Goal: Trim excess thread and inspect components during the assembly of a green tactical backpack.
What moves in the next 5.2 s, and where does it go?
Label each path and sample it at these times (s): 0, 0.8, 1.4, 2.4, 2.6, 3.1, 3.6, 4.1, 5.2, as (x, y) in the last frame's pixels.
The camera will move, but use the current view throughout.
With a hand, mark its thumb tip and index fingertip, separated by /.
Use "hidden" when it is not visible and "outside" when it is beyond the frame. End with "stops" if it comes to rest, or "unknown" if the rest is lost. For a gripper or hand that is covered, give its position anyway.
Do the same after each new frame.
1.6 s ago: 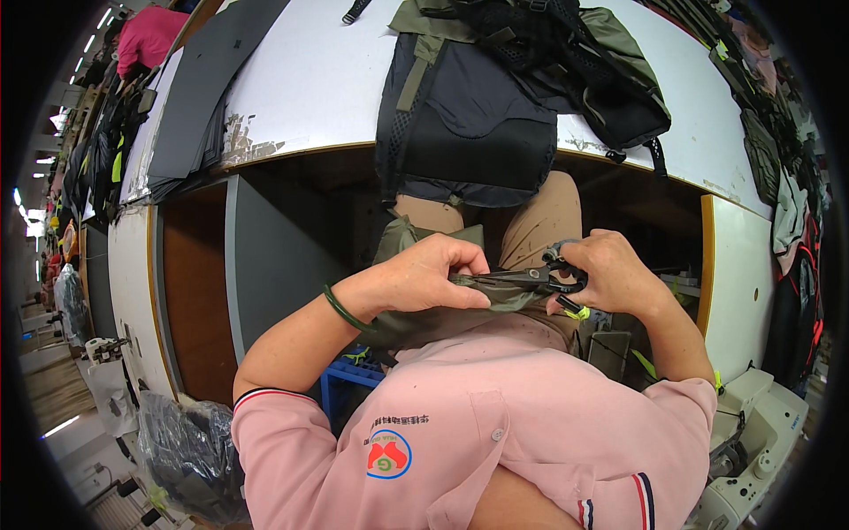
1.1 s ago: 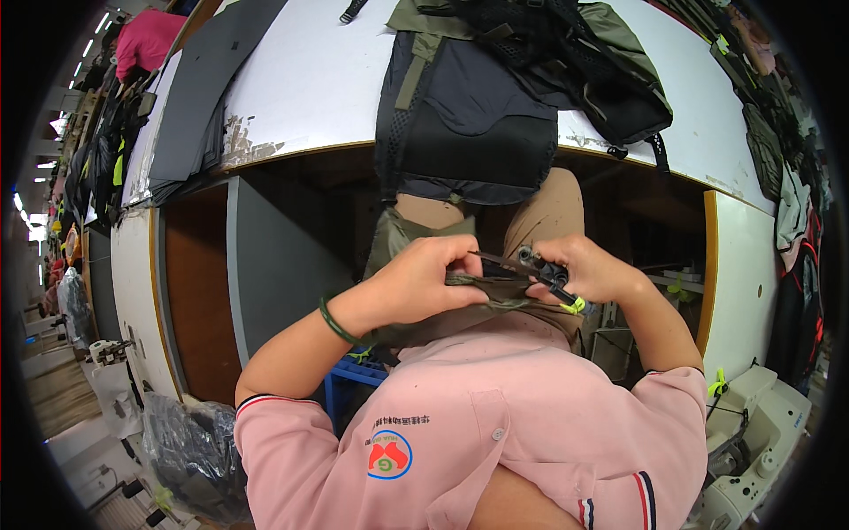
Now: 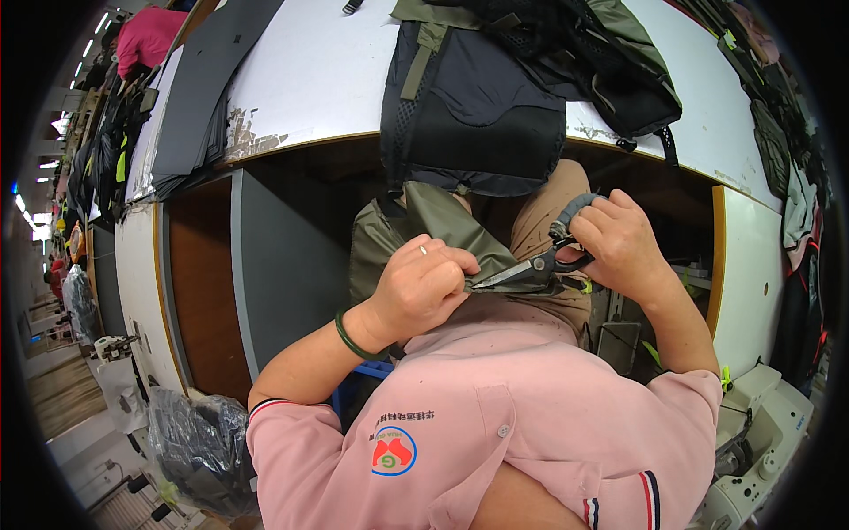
black-handled scissors: (544, 264) (580, 278) (585, 267) (559, 278) (558, 276) (543, 282) (546, 278) (503, 271) (550, 276)
olive green backpack panel: (431, 245) (449, 250) (446, 251) (451, 268) (453, 261) (456, 258) (456, 256) (449, 241) (466, 248)
left hand: (461, 289)/(448, 294) (455, 309)/(474, 301) (452, 306)/(474, 303) (413, 288)/(419, 285) (417, 301)/(430, 309) (431, 309)/(445, 315) (437, 306)/(443, 315) (455, 304)/(460, 305) (445, 300)/(456, 295)
right hand: (566, 251)/(586, 240) (597, 299)/(616, 274) (587, 293)/(608, 269) (562, 286)/(576, 271) (564, 283)/(575, 269) (570, 281)/(585, 262) (569, 279)/(581, 260) (491, 310)/(499, 278) (568, 285)/(592, 267)

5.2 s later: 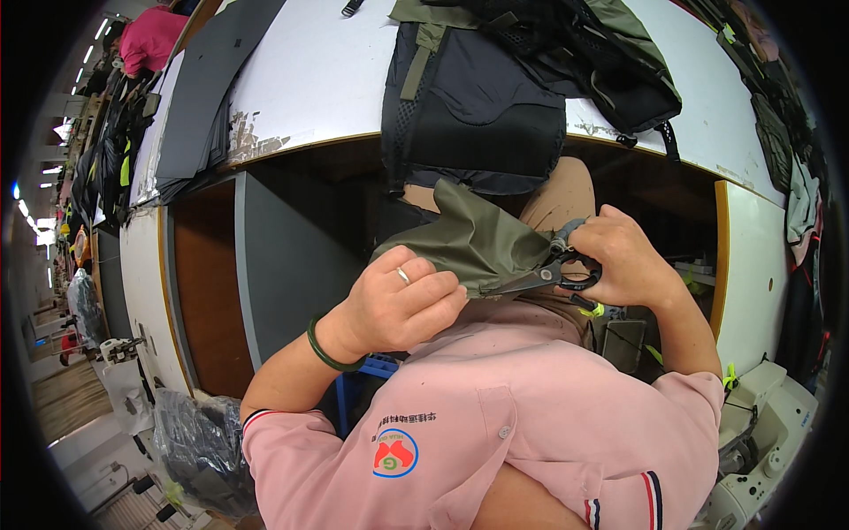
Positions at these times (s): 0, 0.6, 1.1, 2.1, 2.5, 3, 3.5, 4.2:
black-handled scissors: (552, 273) (544, 262) (550, 263) (561, 264) (547, 265) (570, 255) (540, 248) (562, 255)
olive green backpack panel: (467, 245) (467, 239) (462, 246) (470, 243) (470, 237) (470, 244) (481, 256) (468, 274)
left hand: (447, 298)/(457, 293) (461, 294)/(469, 290) (453, 294)/(462, 293) (456, 282)/(465, 286) (453, 275)/(459, 281) (456, 288)/(467, 290) (476, 293)/(483, 273) (471, 279)/(489, 259)
right hand: (570, 282)/(594, 263) (530, 302)/(554, 268) (563, 264)/(584, 244) (580, 257)/(605, 248) (551, 275)/(574, 258) (549, 287)/(579, 266) (509, 284)/(519, 259) (575, 285)/(602, 252)

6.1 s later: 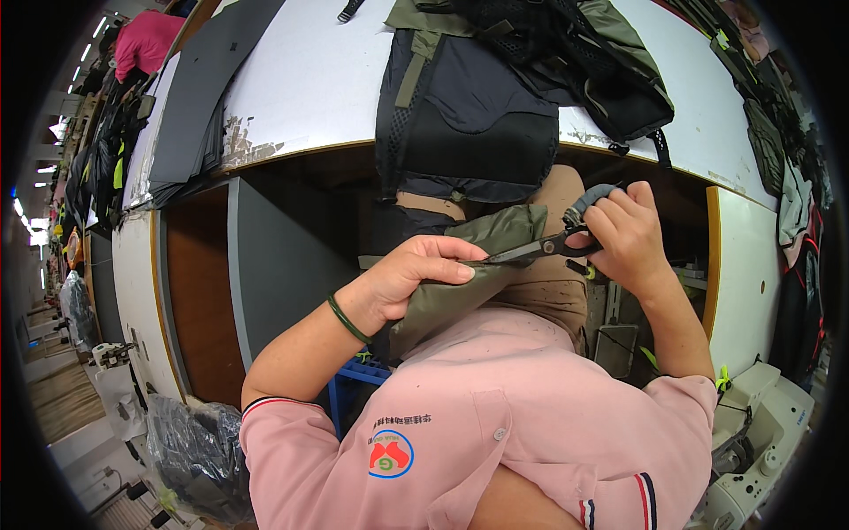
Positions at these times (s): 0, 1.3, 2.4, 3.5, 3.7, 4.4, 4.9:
black-handled scissors: (554, 245) (546, 222) (543, 251) (539, 254) (530, 261) (539, 263) (543, 259)
olive green backpack panel: (460, 284) (472, 268) (476, 273) (484, 261) (473, 259) (474, 253) (477, 252)
left hand: (466, 273)/(483, 257) (473, 289)/(473, 259) (489, 304)/(488, 274) (476, 288)/(449, 278) (446, 286)/(428, 298) (445, 282)/(434, 291) (451, 284)/(438, 295)
right hand: (572, 236)/(595, 229) (516, 264)/(525, 245) (568, 251)/(581, 233) (526, 292)/(536, 268) (517, 297)/(527, 276) (563, 262)/(577, 242) (564, 260)/(581, 239)

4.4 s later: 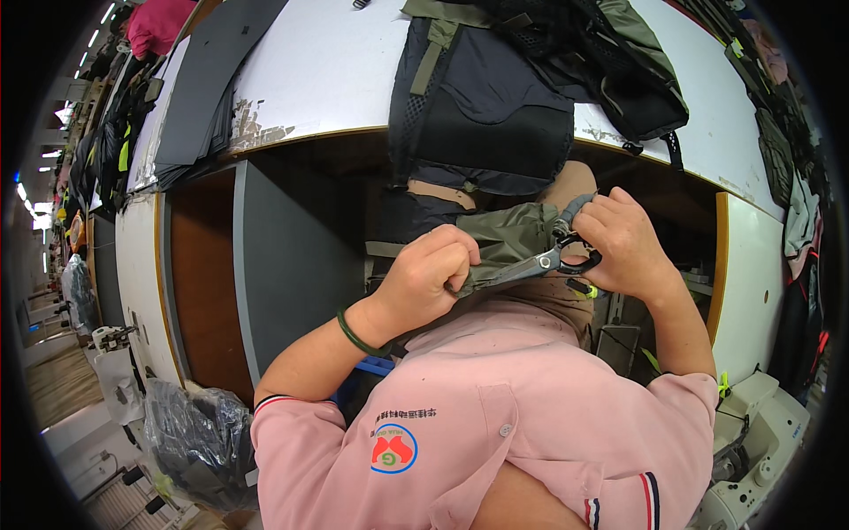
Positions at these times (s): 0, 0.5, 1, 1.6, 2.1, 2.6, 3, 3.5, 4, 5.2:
black-handled scissors: (550, 258) (554, 255) (571, 217) (525, 136) (525, 144) (607, 143) (606, 152) (450, 220) (508, 239) (714, 238)
olive green backpack panel: (487, 245) (490, 244) (473, 269) hidden hidden hidden hidden hidden hidden hidden
black and olive backpack panel: (482, 106) (482, 106) (482, 106) (482, 106) (484, 101) (453, 45) (488, 188) (488, 176) (490, 190) (522, 282)
left hand: (456, 273)/(445, 282) (462, 276)/(448, 286) (429, 294)/(438, 283) (369, 412)/(377, 400) (407, 145)/(393, 137) (246, 197)/(275, 47) (546, 304)/(575, 287) (549, 332)/(568, 313) (471, 115)/(444, 120) (347, 247)/(257, 233)
right hand: (574, 259)/(590, 239) (575, 257)/(593, 236) (560, 246)/(584, 222) (533, 157)/(548, 136) (528, 164)/(544, 147) (575, 162)/(579, 149) (583, 166)/(595, 157) (474, 241)/(487, 218) (498, 256)/(516, 239) (666, 204)/(701, 204)

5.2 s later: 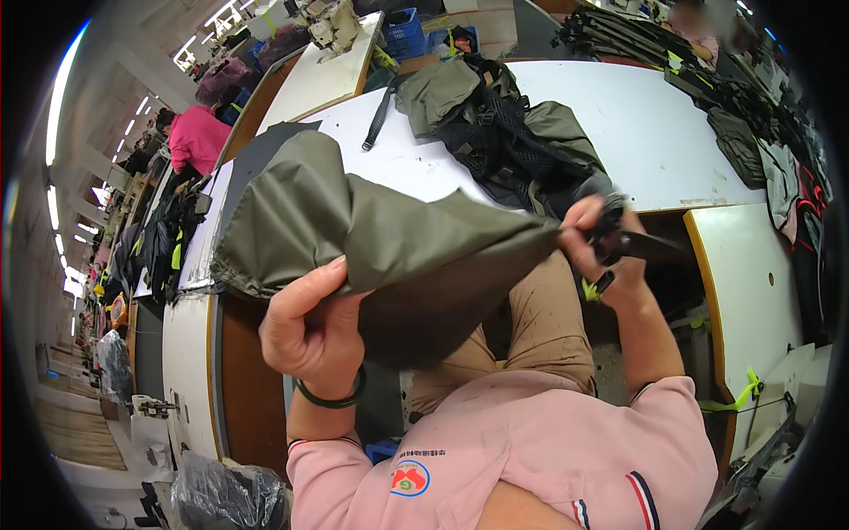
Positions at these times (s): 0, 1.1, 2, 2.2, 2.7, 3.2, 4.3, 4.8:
black-handled scissors: (612, 244) (545, 286) (540, 254) (545, 253) (563, 297) (566, 304) (542, 282) (552, 302)
black and olive backpack panel: (385, 252) (464, 307) (477, 308) (479, 308) (471, 292) (471, 297) (481, 315) (490, 312)
left hand: (360, 279)/(329, 268) (450, 291)/(449, 297) (487, 329)/(481, 316) (488, 328)/(483, 315) (477, 334)/(488, 329) (476, 340)/(490, 336) (495, 343)/(483, 325) (502, 345)/(488, 331)
right hand: (565, 240)/(587, 226) (511, 295)/(522, 279) (528, 295)/(531, 281) (525, 295)/(532, 276) (577, 307)/(585, 270) (590, 302)/(593, 277) (538, 320)/(545, 305) (573, 321)/(581, 284)

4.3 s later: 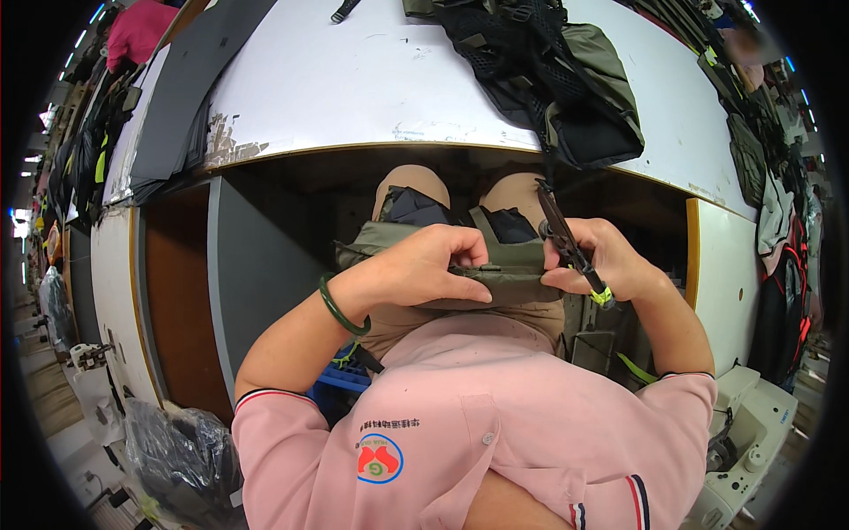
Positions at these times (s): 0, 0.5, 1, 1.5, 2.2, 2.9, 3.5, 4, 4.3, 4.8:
black-handled scissors: (562, 238) (563, 262) (556, 265) (571, 233) (554, 277) (553, 261) (545, 265) (544, 261) stops
black and olive backpack panel: (471, 258) (483, 256) (487, 257) (496, 261) (467, 243) stops
left hand: (485, 300)/(472, 272) (493, 302)/(477, 280) (493, 303)/(477, 281) (493, 304)/(477, 283) (453, 286)/(443, 290) (459, 286)/(447, 290) stops
right hand: (548, 285)/(559, 268) (583, 292)/(602, 251) (580, 287)/(603, 254) (564, 280)/(582, 240) (571, 280)/(590, 257) (577, 254)/(596, 240) (569, 260)/(582, 241) (571, 257)/(577, 235) (566, 259)/(571, 235) (565, 248)/(576, 232)

